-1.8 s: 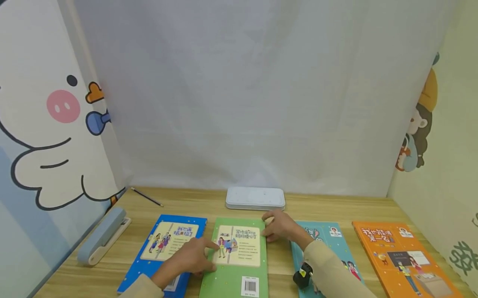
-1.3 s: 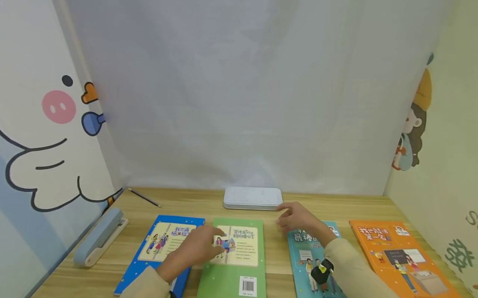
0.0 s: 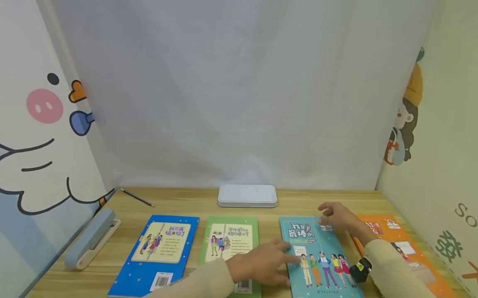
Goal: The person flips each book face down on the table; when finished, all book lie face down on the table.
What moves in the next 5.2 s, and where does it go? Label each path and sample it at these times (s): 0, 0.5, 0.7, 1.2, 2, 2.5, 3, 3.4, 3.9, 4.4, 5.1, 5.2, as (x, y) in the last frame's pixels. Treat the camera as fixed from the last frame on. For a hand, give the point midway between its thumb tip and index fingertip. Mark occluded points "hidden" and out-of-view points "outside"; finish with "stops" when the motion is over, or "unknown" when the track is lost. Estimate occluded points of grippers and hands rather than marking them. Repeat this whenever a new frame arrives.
teal book: (317, 253) (317, 253) (317, 253) (317, 253) (317, 251) (318, 251) (319, 251) (322, 247) (321, 238) (317, 227) (312, 221) (311, 221)
left hand: (290, 265) (295, 275) (297, 277) (297, 278) (298, 278) (297, 278) (297, 278) (297, 277) (296, 267) (297, 251) (325, 244) (328, 246)
right hand: (311, 211) (311, 213) (311, 212) (311, 211) (315, 209) (316, 216) (315, 212) (316, 207) (321, 196) (324, 186) (325, 179) (325, 178)

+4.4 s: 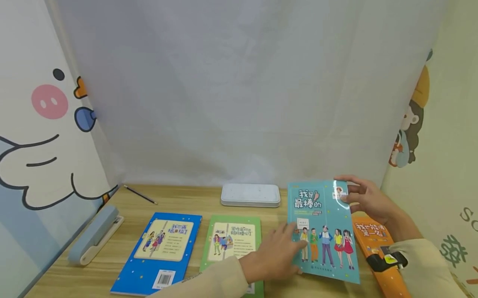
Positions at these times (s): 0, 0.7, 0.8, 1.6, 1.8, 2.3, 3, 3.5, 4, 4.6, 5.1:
teal book: (320, 228) (316, 223) (315, 222) (309, 213) (310, 209) (316, 207) (309, 223) (311, 232) (308, 226) (305, 212) (305, 209)
left hand: (300, 251) (328, 245) (332, 247) (317, 229) (312, 226) (305, 222) (298, 215) (294, 213) (288, 207) (280, 195) (279, 193)
right hand: (328, 187) (329, 180) (329, 179) (326, 175) (327, 176) (326, 176) (320, 178) (317, 178) (321, 171) (327, 177) (328, 186)

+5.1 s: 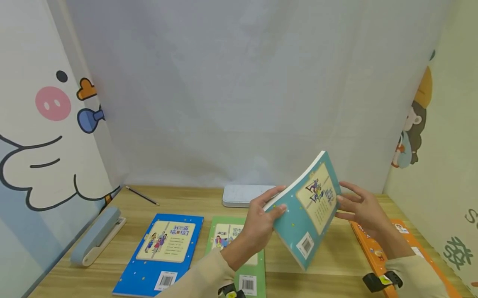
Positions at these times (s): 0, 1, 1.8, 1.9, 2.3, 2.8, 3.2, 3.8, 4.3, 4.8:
teal book: (307, 210) (308, 214) (308, 219) (308, 221) (307, 228) (309, 236) (311, 240) (314, 247) (313, 252) (311, 255)
left hand: (281, 194) (281, 197) (283, 198) (284, 202) (287, 214) (286, 226) (286, 229) (286, 242) (286, 251) (285, 253)
right hand: (330, 186) (327, 198) (328, 202) (327, 202) (326, 204) (328, 207) (328, 205) (324, 207) (321, 214) (320, 218)

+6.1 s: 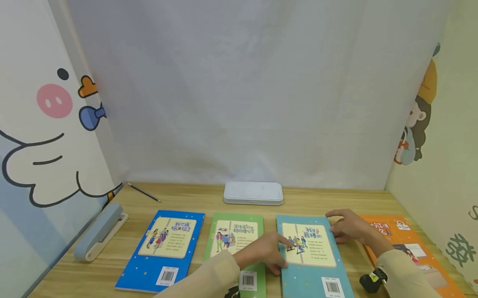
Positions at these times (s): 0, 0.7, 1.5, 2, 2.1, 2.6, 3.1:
left hand: (284, 252) (284, 249) (309, 231) (331, 237) (334, 237) (354, 244) (373, 252)
right hand: (321, 217) (327, 217) (366, 218) (382, 219) (385, 218) (384, 215) (382, 214)

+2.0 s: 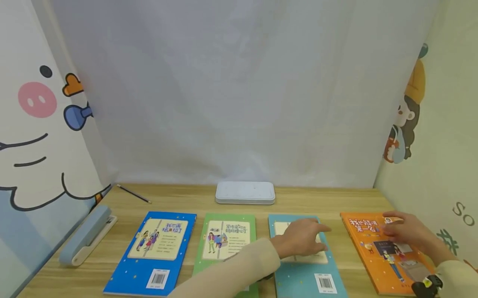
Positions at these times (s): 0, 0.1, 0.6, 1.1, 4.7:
left hand: (322, 235) (325, 235) (344, 241) (362, 249) (371, 272)
right hand: (371, 216) (374, 216) (372, 212) (370, 212) (383, 204)

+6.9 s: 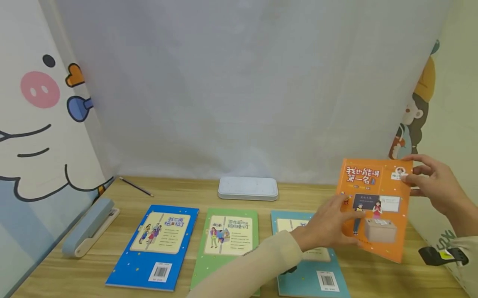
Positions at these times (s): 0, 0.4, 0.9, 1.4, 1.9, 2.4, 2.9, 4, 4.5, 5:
orange book: (371, 207) (365, 202) (363, 197) (363, 192) (368, 189) (371, 191) (364, 191) (357, 183) (357, 185) (358, 190)
left hand: (354, 226) (367, 233) (372, 231) (363, 216) (352, 205) (349, 199) (339, 192) (327, 176) (326, 177) (328, 181)
right hand: (387, 166) (386, 164) (387, 166) (387, 166) (381, 169) (377, 169) (373, 161) (376, 168) (365, 175) (366, 183)

